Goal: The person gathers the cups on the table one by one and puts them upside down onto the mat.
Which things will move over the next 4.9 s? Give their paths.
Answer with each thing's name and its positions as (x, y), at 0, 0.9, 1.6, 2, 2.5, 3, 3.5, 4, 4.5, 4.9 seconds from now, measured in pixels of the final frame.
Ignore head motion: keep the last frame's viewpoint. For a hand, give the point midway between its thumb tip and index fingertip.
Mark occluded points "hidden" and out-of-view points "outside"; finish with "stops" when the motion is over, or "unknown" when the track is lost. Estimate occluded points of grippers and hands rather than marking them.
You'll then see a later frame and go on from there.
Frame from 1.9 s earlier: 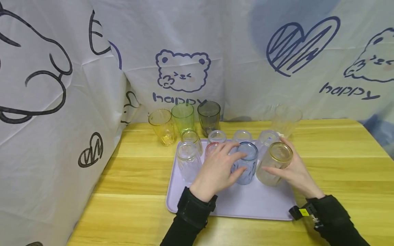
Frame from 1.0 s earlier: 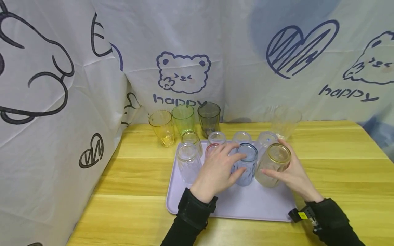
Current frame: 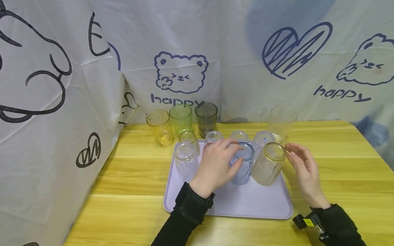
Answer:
clear glass: (280, 124) (280, 124) (280, 124) (280, 124) (283, 120) (296, 104) (282, 107) (259, 130) (252, 141) (244, 144)
left hand: (239, 152) (251, 127) (251, 127) (252, 129) (253, 124) (249, 119) (240, 121) (229, 139) (231, 145) (234, 149)
right hand: (284, 148) (290, 121) (280, 117) (274, 118) (277, 114) (289, 101) (281, 108) (264, 123) (258, 130) (252, 132)

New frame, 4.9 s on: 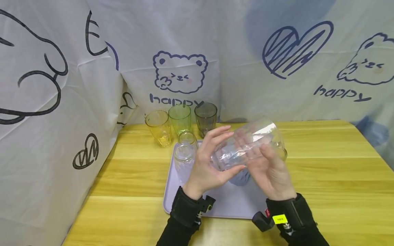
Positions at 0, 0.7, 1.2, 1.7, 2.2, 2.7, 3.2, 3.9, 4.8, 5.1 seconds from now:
clear glass: (245, 146) (244, 145) (238, 146) (228, 165) (197, 185) (184, 191) stops
left hand: (235, 150) (235, 151) (227, 150) (216, 166) (196, 182) (186, 187) (186, 182) (186, 175) (190, 175) (189, 169)
right hand: (252, 132) (253, 131) (266, 128) (268, 129) (231, 145) (212, 157) (210, 158) (209, 162) stops

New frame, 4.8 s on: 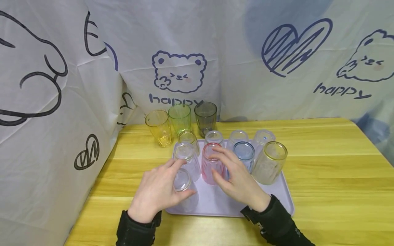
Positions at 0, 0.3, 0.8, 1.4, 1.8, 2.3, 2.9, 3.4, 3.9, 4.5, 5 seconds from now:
yellow glass: (159, 128) (159, 128) (159, 128) (159, 128) (159, 128) (159, 127) (159, 128) (156, 127) (147, 120) (145, 121) (173, 138)
left hand: (190, 175) (189, 168) (169, 145) (152, 128) (156, 122) (160, 123) (163, 123) (161, 124) (155, 117) (158, 119) (185, 135)
right hand: (209, 162) (209, 162) (209, 162) (203, 149) (191, 135) (184, 133) (183, 132) (184, 131) (192, 132) (204, 140) (212, 150)

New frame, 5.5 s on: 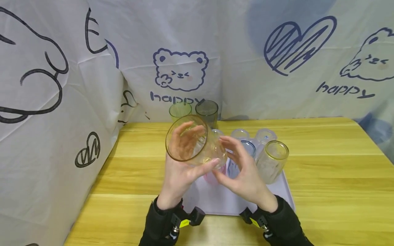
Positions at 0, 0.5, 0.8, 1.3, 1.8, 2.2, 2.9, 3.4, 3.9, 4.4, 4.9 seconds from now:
yellow glass: (196, 143) (209, 146) (213, 146) (218, 148) (224, 159) (228, 160) (242, 155) (251, 156) (242, 162) (224, 175) (216, 182)
left hand: (205, 140) (214, 144) (216, 143) (206, 145) (221, 160) (220, 161) (226, 157) (236, 161) (213, 151) (195, 161) (190, 178)
right hand: (214, 153) (215, 152) (218, 153) (223, 154) (231, 159) (232, 159) (249, 142) (252, 139) (239, 146) (215, 166) (206, 174)

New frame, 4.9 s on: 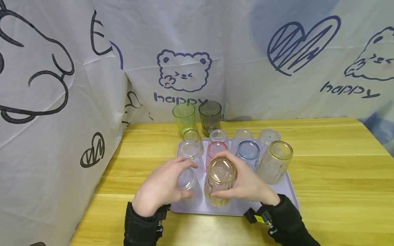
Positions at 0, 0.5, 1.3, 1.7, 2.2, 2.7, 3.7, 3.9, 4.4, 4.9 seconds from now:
yellow glass: (220, 182) (216, 186) (216, 190) stops
left hand: (194, 178) (191, 180) (191, 179) (192, 180) (193, 180) (199, 175) (179, 137) (173, 125) (169, 111) (179, 114)
right hand: (210, 174) (206, 180) (207, 183) (211, 181) (211, 181) (210, 175) (229, 147) (228, 141) (217, 124) (217, 121)

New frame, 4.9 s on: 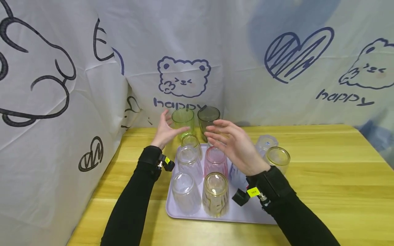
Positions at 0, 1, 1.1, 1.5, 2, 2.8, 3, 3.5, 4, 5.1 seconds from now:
green glass: (183, 124) (184, 125) (182, 125) (175, 116) (170, 104) (181, 126) (188, 136) (206, 147) (218, 148) (239, 152)
left hand: (178, 118) (185, 120) (183, 119) (177, 111) (174, 101) (185, 122) (191, 132) (204, 142) (211, 144) (217, 154)
right hand: (215, 126) (211, 126) (211, 126) (211, 124) (213, 125) (223, 140) (224, 146) (229, 153) (233, 149) (245, 149)

